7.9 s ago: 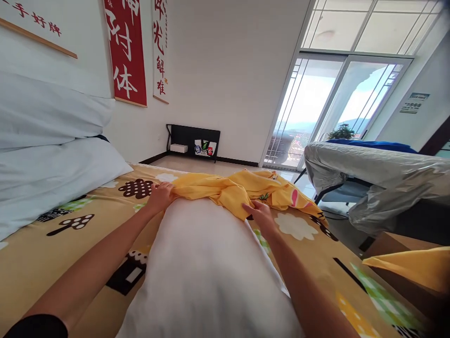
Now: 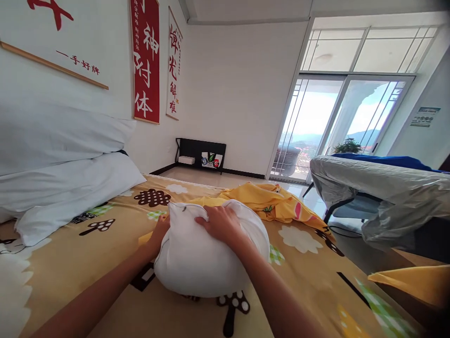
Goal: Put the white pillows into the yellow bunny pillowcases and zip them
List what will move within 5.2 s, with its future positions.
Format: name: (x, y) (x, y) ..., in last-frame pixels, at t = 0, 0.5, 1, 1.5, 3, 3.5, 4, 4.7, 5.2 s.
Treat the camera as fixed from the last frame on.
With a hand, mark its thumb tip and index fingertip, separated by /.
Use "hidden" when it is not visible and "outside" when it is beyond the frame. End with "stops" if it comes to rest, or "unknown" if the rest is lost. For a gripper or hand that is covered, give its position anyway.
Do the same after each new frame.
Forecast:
white pillow: (211, 252) (224, 240) (235, 240) (264, 245) (198, 236) (201, 251) (211, 245) (220, 242) (226, 247)
yellow bunny pillowcase: hidden (193, 206) (193, 206) (197, 204) hidden (202, 201) (191, 203) (202, 197) (187, 207)
right hand: (199, 218)/(207, 218) (231, 203)/(237, 210) (250, 204)/(252, 213) (306, 225)/(306, 228) (183, 205)/(182, 200) (190, 221)/(190, 226) (208, 211)/(206, 214) (223, 207)/(222, 211) (220, 232)/(220, 211)

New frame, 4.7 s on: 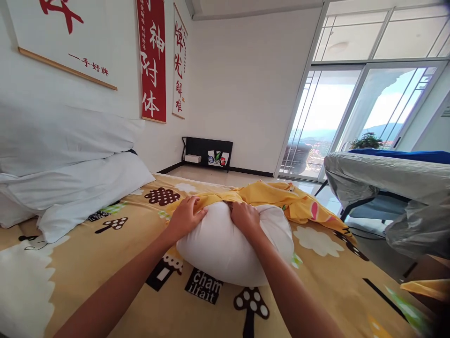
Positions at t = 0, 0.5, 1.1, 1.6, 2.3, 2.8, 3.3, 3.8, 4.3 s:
white pillow: (234, 244) (243, 251) (218, 240) (235, 238) (276, 248) (279, 234) (277, 234) (290, 238) (300, 241)
yellow bunny pillowcase: (214, 197) (199, 207) (204, 198) (210, 200) (225, 195) (227, 194) (229, 193) (237, 190) (248, 194)
left hand: (203, 209)/(200, 202) (206, 221)/(208, 221) (181, 208)/(176, 213) (195, 221)/(195, 220) (219, 217)/(218, 218) (222, 215)/(220, 220) (206, 227)/(208, 214) (227, 212)/(225, 207) (237, 225)/(237, 234)
right hand: (236, 207)/(235, 211) (236, 234)/(235, 212) (188, 234)/(185, 221) (224, 216)/(220, 213) (274, 227)/(273, 213) (225, 228)/(225, 213) (241, 222)/(250, 208) (238, 249)/(231, 233) (231, 234)/(225, 233)

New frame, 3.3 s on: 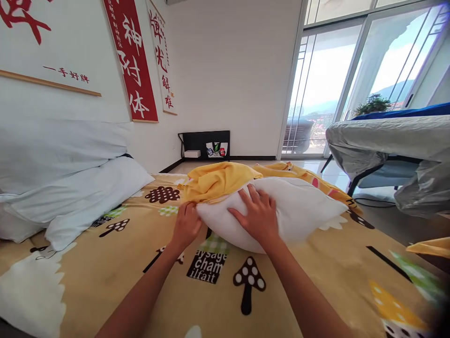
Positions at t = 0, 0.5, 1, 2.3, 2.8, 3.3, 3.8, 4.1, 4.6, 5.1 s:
white pillow: (267, 214) (280, 216) (294, 217) (182, 272) (170, 268) (160, 264) (150, 260) (156, 250) (168, 244) (175, 253)
yellow bunny pillowcase: (218, 180) (225, 176) (235, 179) (179, 191) (187, 190) (177, 192) (178, 183) (163, 186) (154, 189) (143, 201)
left hand: (200, 217)/(199, 204) (217, 199)/(215, 195) (227, 210)/(227, 219) (178, 225)/(181, 219) (170, 217)/(170, 208) (160, 221)/(163, 224) (141, 217)/(144, 216) (111, 225)/(120, 216) (100, 239)/(110, 228) (116, 243)/(123, 236)
right hand: (232, 207)/(240, 192) (230, 234)/(221, 219) (225, 220)/(219, 220) outside/(130, 337) unknown

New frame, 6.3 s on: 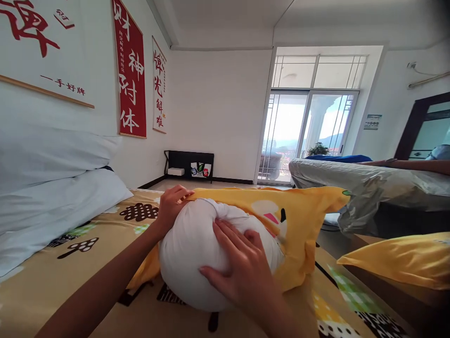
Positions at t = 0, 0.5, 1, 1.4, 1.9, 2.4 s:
white pillow: (214, 252) (208, 243) (201, 248) (212, 238) (224, 250) (210, 248)
yellow bunny pillowcase: (271, 216) (254, 213) (247, 215) (248, 218) (235, 213) (231, 216)
left hand: (190, 196)/(194, 196) (185, 203)/(188, 208) (160, 218)/(161, 216) (172, 205)/(175, 207) (177, 213)/(179, 212) (153, 242)/(147, 256)
right hand: (204, 262)/(212, 224) (195, 215)/(198, 202) (199, 215)/(202, 213) (177, 260)/(177, 235) (183, 254)/(182, 244) (168, 270)/(157, 257)

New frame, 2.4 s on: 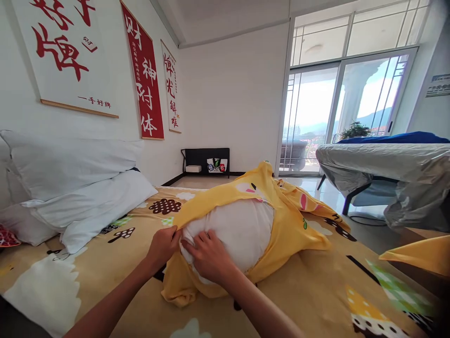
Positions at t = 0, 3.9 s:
white pillow: (231, 237) (213, 213)
yellow bunny pillowcase: (250, 207) (216, 234)
left hand: (179, 229)/(175, 241) (160, 197)/(159, 199)
right hand: (194, 254)/(184, 242) (286, 203)/(281, 190)

